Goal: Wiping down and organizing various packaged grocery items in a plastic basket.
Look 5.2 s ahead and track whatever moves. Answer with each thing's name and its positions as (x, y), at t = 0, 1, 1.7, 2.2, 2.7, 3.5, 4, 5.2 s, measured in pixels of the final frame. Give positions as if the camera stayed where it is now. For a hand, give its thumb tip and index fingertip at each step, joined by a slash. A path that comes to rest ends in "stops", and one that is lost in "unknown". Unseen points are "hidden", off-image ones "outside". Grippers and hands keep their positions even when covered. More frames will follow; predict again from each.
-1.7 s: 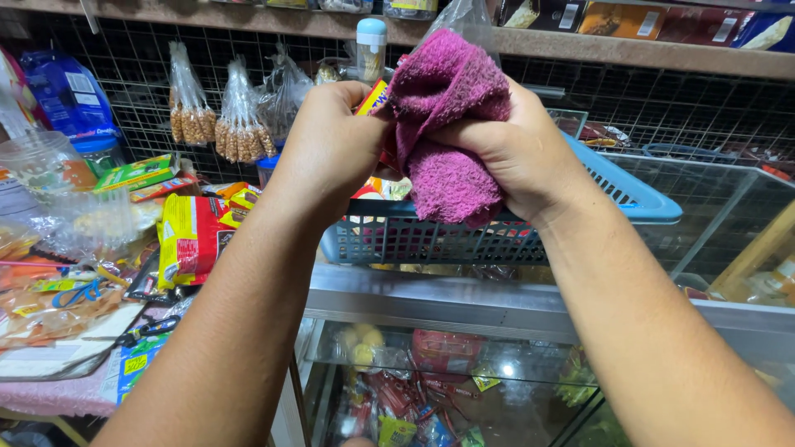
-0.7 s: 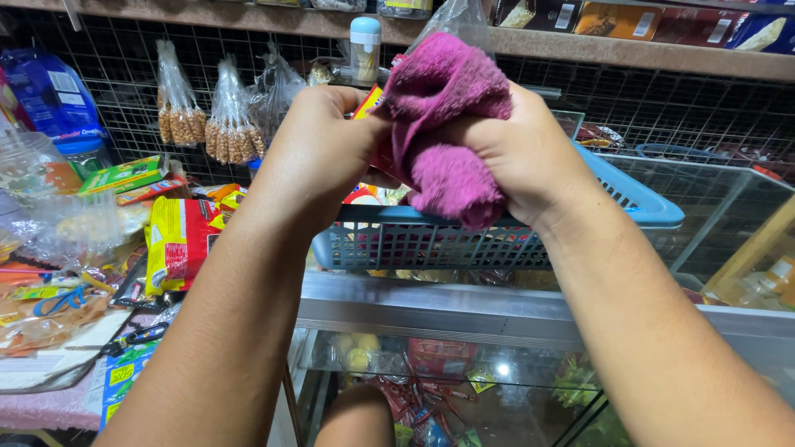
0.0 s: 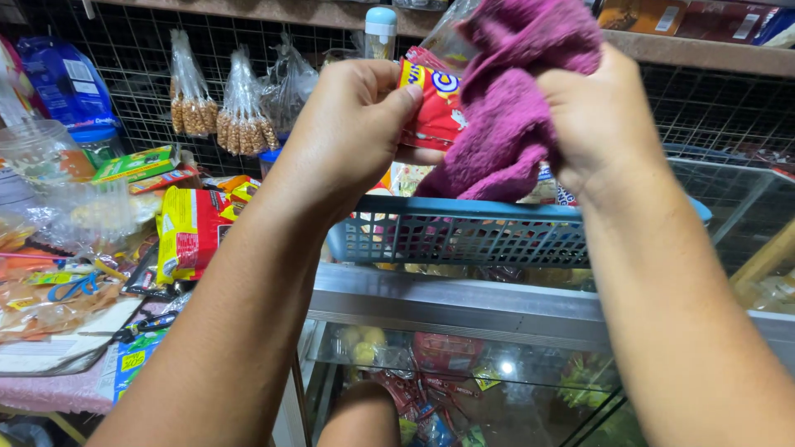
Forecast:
magenta towel: (515, 93) (663, 118) (694, 132) (691, 130) (662, 131) (650, 128) stops
red and yellow twin-pack sachet: (430, 106) (367, 105) (365, 141) (351, 137) (368, 128) (355, 137) (360, 131) (347, 118)
blue Nestea sachet: hidden (410, 128) (410, 128) (391, 130) (408, 127) (393, 130) (389, 133) (385, 126)
left hand: (428, 87)/(449, 101) (373, 66)/(372, 51) (397, 144)/(394, 115) (370, 108)/(364, 99) (392, 97)/(385, 86) (397, 133)/(408, 118) (403, 122)/(413, 102) (388, 99)/(393, 89)
right hand: (485, 82)/(493, 24) (655, 56)/(645, 21) (736, 62)/(727, 60) (739, 54)/(728, 64) (685, 89)/(703, 78) (659, 94)/(675, 79) stops

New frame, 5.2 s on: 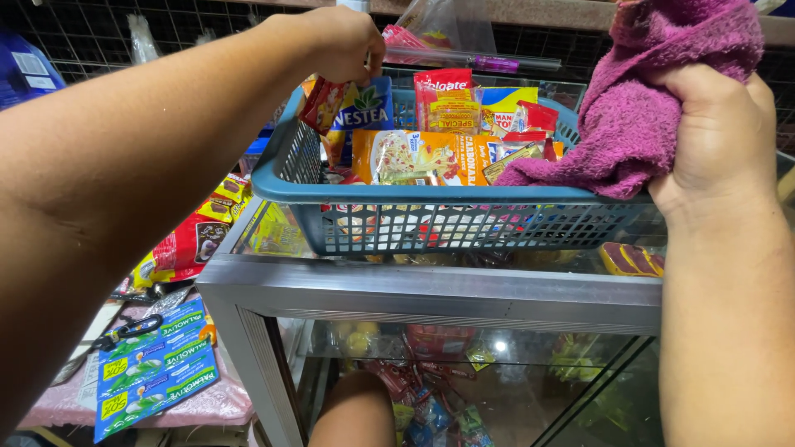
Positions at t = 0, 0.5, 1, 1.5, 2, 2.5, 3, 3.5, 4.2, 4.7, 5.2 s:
magenta towel: (636, 106) (635, 105) (633, 104) (636, 103) (633, 107) (636, 106) (636, 110) (633, 106) (630, 109) (625, 109) (485, 86)
red and yellow twin-pack sachet: (323, 104) (318, 111) (312, 78) (319, 91) (318, 100) (326, 101) (335, 101) (330, 95) hidden hidden (334, 126)
blue Nestea sachet: (363, 112) (354, 119) (359, 86) (363, 109) (356, 108) (376, 118) stops
Coffee-mate sachet: hidden hidden hidden hidden hidden hidden hidden hidden (337, 167) (337, 163) (398, 87)
left hand: (365, 82)/(370, 72) (350, 94)/(341, 79) (350, 57)/(358, 35) (357, 86)/(369, 59) (347, 85)/(357, 72) unknown
right hand: (644, 66)/(664, 49) (646, 64)/(664, 48) (643, 66)/(663, 49) (645, 67)/(661, 50) (641, 67)/(660, 47) (646, 69)/(663, 42) (641, 68)/(663, 49) (639, 65)/(656, 47) (635, 69)/(653, 39) (637, 64)/(656, 43) (453, 82)/(474, 35)

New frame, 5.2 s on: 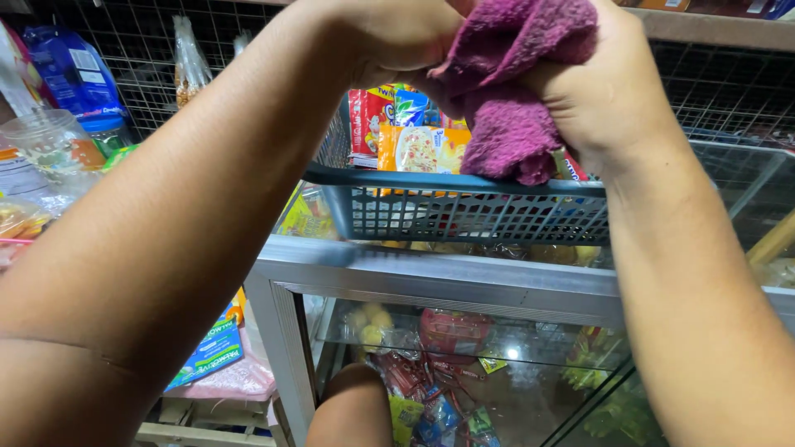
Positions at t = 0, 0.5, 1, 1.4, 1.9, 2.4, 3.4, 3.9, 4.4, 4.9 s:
magenta towel: (512, 81) (568, 88) (565, 85) (564, 88) (571, 88) (553, 86) (593, 79) (501, 86) (562, 76) (518, 87)
Coffee-mate sachet: (429, 82) (370, 143) (385, 100) (369, 129) hidden hidden (349, 143) stops
Coffee-mate sachet: hidden hidden hidden hidden hidden hidden (502, 85) (488, 89) (476, 91) (452, 71)
left hand: (470, 71)/(488, 84) (374, 124)/(386, 117) (381, 80)/(388, 72) (367, 103)/(373, 91) (416, 191)/(423, 200) (534, 96)/(550, 109) (483, 55)/(481, 84) (483, 50)/(500, 61) (454, 50)/(478, 57) (485, 83)/(484, 90)
right hand: (482, 76)/(504, 32) (547, 78)/(571, 34) (548, 75)/(572, 33) (549, 77)/(572, 36) (554, 65)/(584, 27) (557, 32)/(579, 8) outside/(666, 14) (462, 106)/(482, 38) (592, 28)/(614, 10) (492, 102)/(494, 72)

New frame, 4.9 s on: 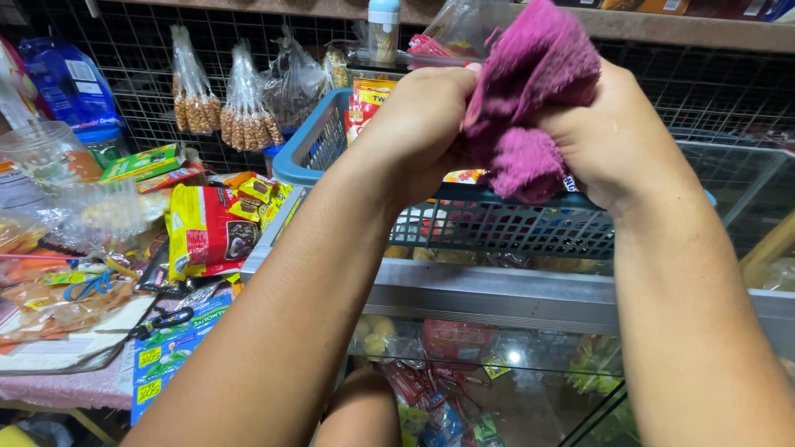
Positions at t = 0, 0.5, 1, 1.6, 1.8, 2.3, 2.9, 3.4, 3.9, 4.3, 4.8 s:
magenta towel: (532, 97) (560, 92) (549, 80) (549, 82) (549, 82) (588, 79) (690, 73) (657, 85) (640, 76) (603, 81) (586, 70)
Coffee-mate sachet: (462, 81) (437, 61) (356, 121) (363, 131) (356, 138) (357, 140) hidden hidden hidden hidden hidden
small gold sachet: hidden hidden hidden hidden hidden hidden (576, 180) (583, 106) (591, 15) (581, 33) (508, 50)
left hand: (497, 93)/(498, 101) (444, 76)/(452, 71) (360, 104)/(357, 94) (370, 111)/(369, 105) (370, 125)/(370, 117) (371, 104)/(367, 110) (534, 131)/(511, 124) (578, 191)/(590, 146) (606, 62)/(603, 87) (600, 32)/(610, 44) (587, 38)/(596, 83)
right hand: (505, 113)/(507, 82) (550, 97)/(570, 53) (540, 91)/(558, 49) (534, 83)/(557, 43) (535, 87)/(557, 46) (610, 54)/(648, 14) (765, 20)/outside (694, 1)/outside outside (632, 13)/outside outside

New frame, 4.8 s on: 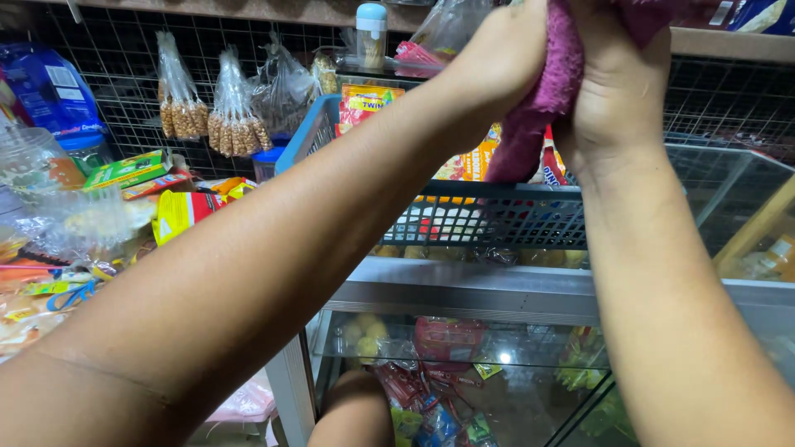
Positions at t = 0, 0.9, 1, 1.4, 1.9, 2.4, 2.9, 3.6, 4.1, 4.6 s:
magenta towel: (553, 75) (574, 76) (574, 75) (576, 76) (572, 83) (574, 83) (574, 83) (573, 73) stops
Coffee-mate sachet: hidden (354, 138) (354, 138) (341, 120) (348, 131) (349, 125) (362, 108) (360, 118) (366, 109) (351, 142)
small gold sachet: (479, 55) (386, 77) (376, 83) hidden hidden hidden hidden hidden hidden hidden
left hand: (552, 45)/(561, 86) (362, 63)/(375, 68) (352, 56)/(362, 75) (334, 103)/(353, 92) (340, 108)/(363, 101) (341, 99)/(360, 91) (353, 86)/(375, 78) (356, 92)/(378, 99) (350, 82)/(377, 90) (355, 139)/(370, 138)
right hand: outside (563, 52)/(590, 38) (564, 50)/(590, 36) (566, 50)/(591, 34) (568, 50)/(598, 36) (570, 53)/(599, 36) (570, 52)/(596, 38) (561, 55)/(590, 34) (565, 55)/(592, 36) (566, 56)/(596, 39)

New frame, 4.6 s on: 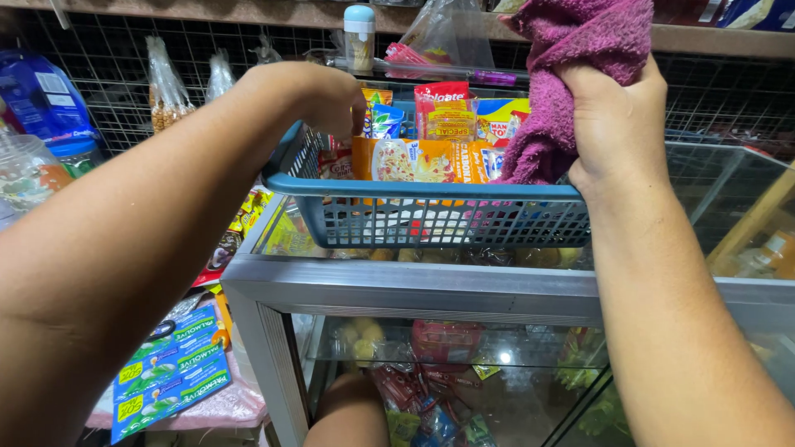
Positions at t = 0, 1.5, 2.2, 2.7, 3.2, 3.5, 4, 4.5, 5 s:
magenta towel: (559, 75) (559, 97) (528, 83) (565, 88) (518, 85) (550, 76) (637, 89) (701, 92) (681, 83)
white, blue and red cracker packet: hidden hidden (477, 113) (506, 95) (508, 115) (509, 126) (518, 103) (577, 116) (562, 152)
left hand: (342, 143)/(359, 142) (452, 193)/(461, 196) (512, 58)/(511, 84) (470, 121)/(510, 86) (485, 131)/(491, 104) (504, 145)/(506, 111) (510, 103)/(481, 95) (547, 155)/(541, 149) (553, 179)/(545, 176)
right hand: (548, 58)/(577, 41) (604, 1)/outside (483, 78)/(523, 20) (601, 12)/(602, 13) (485, 126)/(494, 80) (510, 102)/(534, 62) (651, 50)/(747, 16) outside (647, 79)/(733, 58)

